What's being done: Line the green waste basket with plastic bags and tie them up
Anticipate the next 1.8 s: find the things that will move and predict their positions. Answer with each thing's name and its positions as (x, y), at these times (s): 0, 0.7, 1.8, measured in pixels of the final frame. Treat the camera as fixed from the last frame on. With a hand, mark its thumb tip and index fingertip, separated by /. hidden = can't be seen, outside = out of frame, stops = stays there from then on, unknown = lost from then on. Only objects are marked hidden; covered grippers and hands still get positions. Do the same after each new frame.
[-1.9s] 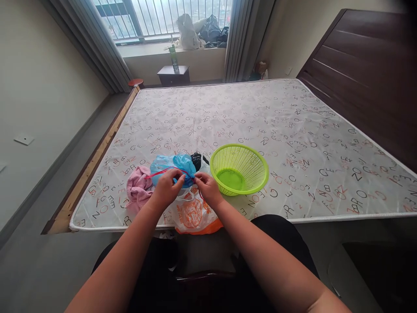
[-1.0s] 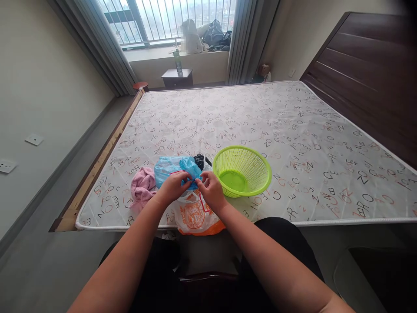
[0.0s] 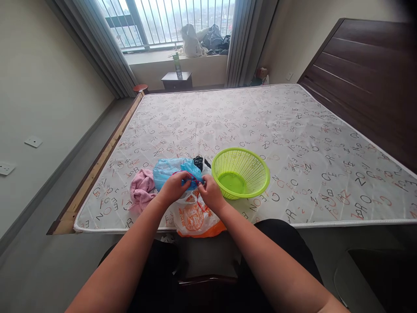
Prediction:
left hand: (190, 181)/(193, 180) (186, 177)/(188, 175) (175, 171)/(179, 170)

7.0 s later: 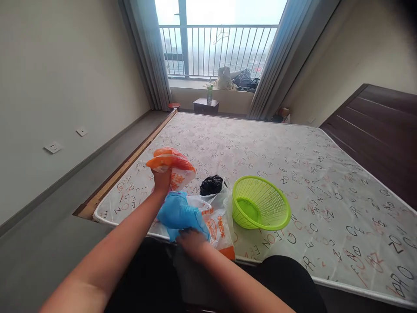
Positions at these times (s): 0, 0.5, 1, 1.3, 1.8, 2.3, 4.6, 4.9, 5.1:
blue plastic bag: (180, 216) (189, 219) (183, 218) (172, 207) (176, 212) (176, 218) (171, 202) stops
white shopping bag with orange print: (216, 224) (216, 224) (216, 224) (216, 224) (216, 224) (210, 223) (218, 234) (219, 237) (222, 241)
crumpled orange and white bag: (172, 168) (188, 177) stops
left hand: (172, 166)/(160, 161) (177, 178)/(173, 172) (163, 196)/(165, 195) (160, 191)/(157, 180) (177, 207)/(177, 194) (174, 207)/(178, 196) unknown
right hand: (182, 246)/(179, 241) (193, 241)/(189, 228) (191, 240)/(178, 235) (176, 236)/(164, 228) (176, 241)/(166, 234) (204, 235)/(202, 219) (261, 259)/(255, 259) (277, 269)/(269, 268) (289, 274)/(278, 268)

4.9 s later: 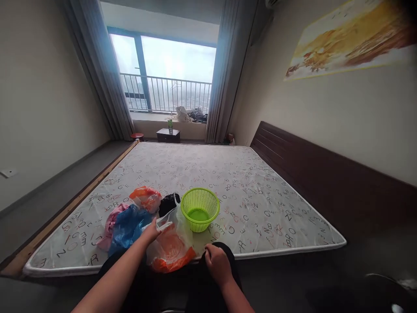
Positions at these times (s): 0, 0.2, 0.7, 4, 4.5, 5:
white shopping bag with orange print: (171, 245) (171, 246) (123, 239) (177, 230) (185, 243) (182, 241)
green waste basket: (200, 210) (200, 210) (200, 210) (200, 210) (189, 252) (184, 250)
left hand: (160, 231)/(161, 224) (159, 221)/(160, 226) (147, 220)/(151, 232) (165, 240)/(162, 236) (166, 250)/(166, 232) (170, 225)/(175, 219)
right hand: (209, 252)/(205, 255) (215, 253)/(211, 253) (165, 227)/(164, 205) (169, 254)/(168, 253) unknown

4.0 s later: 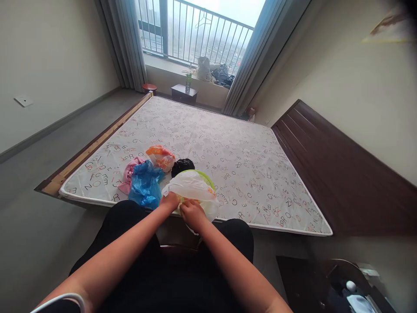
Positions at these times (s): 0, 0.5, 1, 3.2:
white shopping bag with orange print: (191, 191) (197, 203) (194, 201) (194, 193)
green waste basket: (203, 184) (198, 209) (194, 206) (200, 196)
left hand: (178, 196)/(176, 192) (179, 204)/(180, 190) (184, 185)/(189, 181) (206, 200)/(205, 190)

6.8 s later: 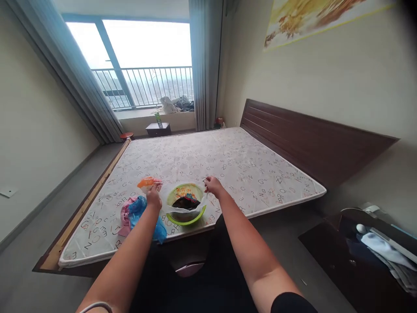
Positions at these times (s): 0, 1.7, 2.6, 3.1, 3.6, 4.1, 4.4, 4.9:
white shopping bag with orange print: (184, 199) (180, 206) (184, 205) (178, 206) (179, 205) (181, 211) (178, 215) (176, 212)
left hand: (157, 180)/(160, 183) (191, 210)/(184, 190) (191, 208)/(197, 206) (200, 205)/(198, 197) (195, 201)/(195, 201) (180, 196)/(184, 198) (178, 202)/(181, 206) (179, 205)/(182, 208)
right hand: (205, 183)/(205, 182) (189, 189)/(190, 189) (186, 185)/(189, 186) (180, 194)/(181, 201) (185, 190)/(184, 194) (189, 202)/(184, 201) (187, 205)/(179, 202) (185, 201)/(179, 199)

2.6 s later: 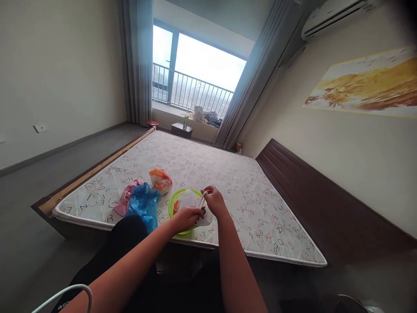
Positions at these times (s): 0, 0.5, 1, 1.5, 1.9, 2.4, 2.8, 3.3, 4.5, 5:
white shopping bag with orange print: (194, 208) (188, 206) (189, 206) (189, 212) (186, 215) (182, 211) (181, 206) (185, 206) (191, 194) (142, 153)
left hand: (199, 214)/(204, 214) (207, 214)/(207, 206) (204, 208)/(203, 209) (194, 198)/(194, 201) (191, 202)/(189, 207) (187, 206)/(188, 209) (183, 211)/(189, 208) (191, 211)/(198, 208) (194, 211)/(186, 197) (136, 163)/(132, 159)
right hand: (203, 190)/(204, 192) (194, 196)/(193, 202) (200, 194)/(197, 197) (198, 207)/(194, 204) (197, 208)/(192, 203) (194, 204)/(189, 200) (192, 207)/(188, 199) (196, 199)/(187, 202) (207, 194)/(202, 196) (192, 218)/(189, 207)

